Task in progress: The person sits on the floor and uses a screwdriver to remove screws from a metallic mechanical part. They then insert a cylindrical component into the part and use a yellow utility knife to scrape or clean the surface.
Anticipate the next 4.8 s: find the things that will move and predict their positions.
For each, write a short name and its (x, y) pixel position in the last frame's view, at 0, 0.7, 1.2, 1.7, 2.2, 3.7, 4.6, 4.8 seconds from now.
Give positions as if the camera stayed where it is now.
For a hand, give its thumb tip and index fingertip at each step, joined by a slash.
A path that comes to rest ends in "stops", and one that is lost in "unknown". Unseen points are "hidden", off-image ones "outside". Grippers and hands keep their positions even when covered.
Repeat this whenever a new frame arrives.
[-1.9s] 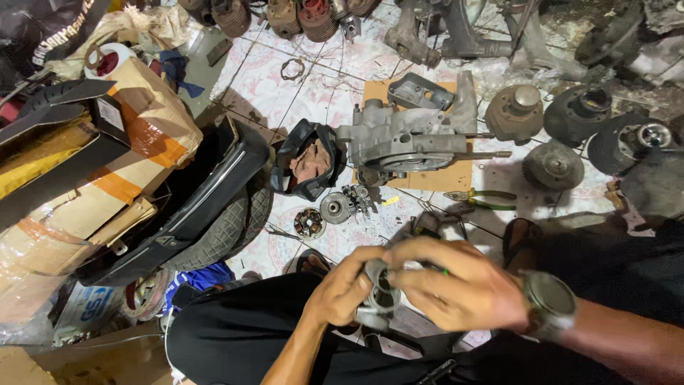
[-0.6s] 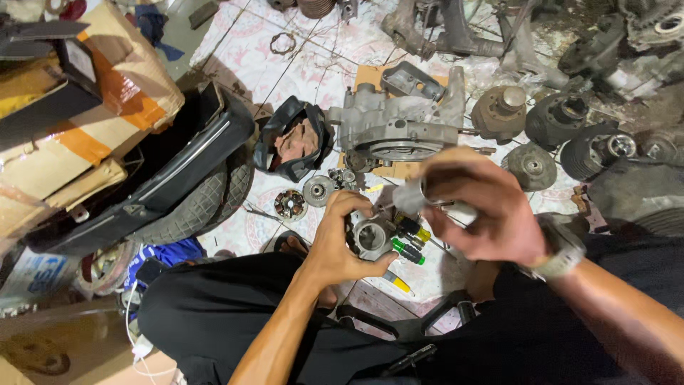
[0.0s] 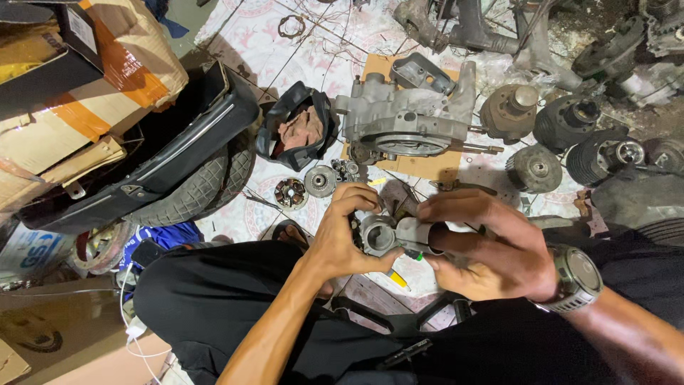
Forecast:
silver carburetor body: (375, 234) (373, 236) (373, 235) (371, 235) (371, 235) (394, 231) (397, 235) (398, 239)
cylindrical metal throttle slide: (420, 234) (390, 245) (388, 243) (385, 241) (383, 238) hidden hidden hidden
left hand: (402, 254)/(370, 212) (399, 256)/(372, 214) (400, 256)/(376, 212) (396, 258)/(375, 212) (395, 257)/(373, 213) (404, 273)/(392, 196) (401, 274)/(391, 201) (400, 283)/(394, 208)
right hand: (429, 260)/(430, 252) (405, 267)/(404, 264) (400, 262)/(401, 260) (394, 259)/(397, 259) (394, 255)/(397, 257) (412, 210)/(410, 219) (416, 214)/(421, 227) (414, 224)/(422, 235)

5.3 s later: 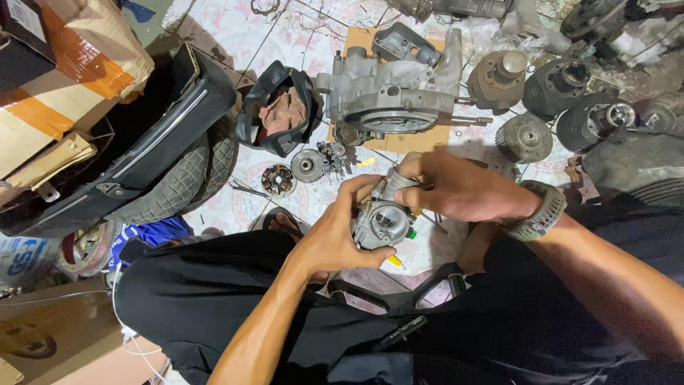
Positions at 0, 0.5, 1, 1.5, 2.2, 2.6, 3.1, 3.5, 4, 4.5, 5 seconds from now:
silver carburetor body: (383, 216) (385, 223) (382, 222) (381, 220) (383, 221) (384, 223) (354, 192) (355, 194) (351, 190) (344, 179) (354, 171)
left hand: (389, 258)/(376, 184) (389, 266)/(377, 191) (388, 264)/(378, 186) (385, 262)/(378, 188) (386, 263)/(379, 191) (391, 262)/(380, 185) (377, 219)/(346, 151) (379, 226)/(343, 177) (374, 209)/(339, 195) (366, 194)/(333, 186) (373, 191)/(344, 177)
right hand: (400, 199)/(399, 208) (391, 202)/(394, 211) (399, 207)/(394, 206) (391, 199)/(401, 207) (397, 206)/(412, 220) (393, 200)/(388, 196) (425, 122)/(416, 127) (388, 187)/(373, 164) (381, 213)/(363, 170) (419, 174)/(404, 156) (428, 158)/(422, 137)

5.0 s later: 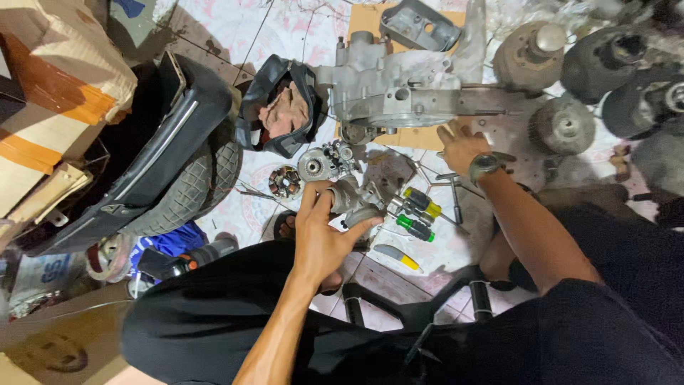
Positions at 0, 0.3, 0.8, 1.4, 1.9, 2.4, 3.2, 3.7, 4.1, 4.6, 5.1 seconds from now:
silver carburetor body: (354, 202) (360, 193) (361, 197) (315, 215) (233, 203) (329, 141) (359, 180) (386, 200) (379, 204) (364, 206) (367, 205)
round grey carburetor cap: hidden hidden hidden hidden (311, 182) (342, 142) (374, 216) (388, 253) (376, 263) (359, 261) (362, 254)
left hand: (376, 225)/(343, 209) (383, 215)/(352, 201) (381, 220)/(352, 206) (349, 237)/(299, 225) (301, 239)/(154, 135) (358, 193)/(332, 129) (388, 223)/(382, 175) (408, 249)/(407, 203) (401, 252)/(393, 206) (396, 252)/(380, 206) (395, 248)/(379, 206)
right hand: (446, 154)/(439, 130) (437, 148)/(435, 131) (440, 141)/(443, 140) (402, 144)/(397, 137) (348, 234)/(331, 199) (367, 190)/(358, 162) (393, 250)/(374, 245) (405, 286)/(383, 270) (389, 292)/(369, 274) (374, 288)/(352, 274) (383, 279)/(355, 259)

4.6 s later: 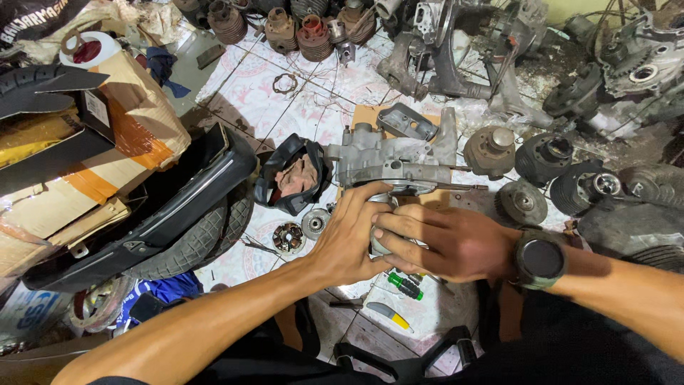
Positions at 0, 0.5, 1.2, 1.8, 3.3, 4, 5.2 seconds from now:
round grey carburetor cap: (384, 237) (385, 236) (387, 235) (387, 235) (387, 235) (387, 234) (395, 225)
left hand: (401, 258)/(391, 219) (400, 257)/(390, 220) (402, 258)/(390, 220) (397, 257)/(389, 220) (399, 257)/(390, 221) (397, 256)/(388, 220) (382, 272)/(386, 207)
right hand: (393, 259)/(380, 244) (398, 255)/(380, 238) (400, 256)/(377, 239) (393, 260)/(375, 234) (390, 259)/(374, 233) (390, 259)/(378, 231) (398, 246)/(382, 212)

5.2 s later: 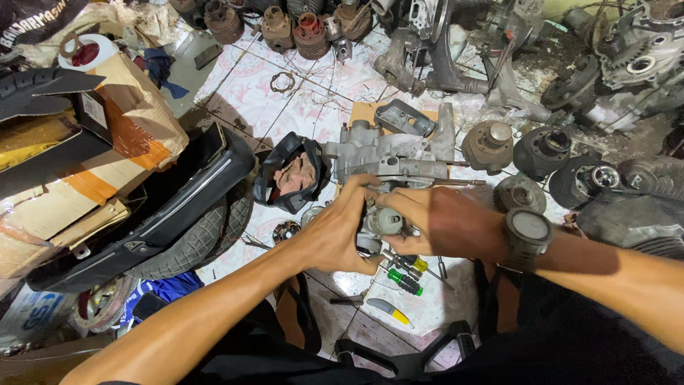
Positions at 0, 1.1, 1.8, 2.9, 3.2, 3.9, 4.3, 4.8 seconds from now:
silver carburetor body: (372, 227) (349, 218) (355, 217) (360, 224) (361, 224) (364, 228) stops
round grey carburetor cap: (388, 220) (379, 205) (388, 205) (392, 212) (393, 213) (397, 216) (400, 219) (403, 221)
left hand: (377, 266)/(379, 202) (354, 242)/(348, 193) (356, 242)/(355, 200) (358, 244)/(359, 207) (360, 244)/(362, 208) (360, 248)/(364, 209) (363, 249)/(367, 211) (363, 251)/(369, 213)
right hand: (392, 241)/(376, 208) (401, 221)/(384, 202) (401, 218)/(394, 205) (402, 220)/(396, 218) (403, 223)/(402, 212) (399, 239)/(396, 208) (399, 239)/(399, 206) (402, 242)/(405, 207)

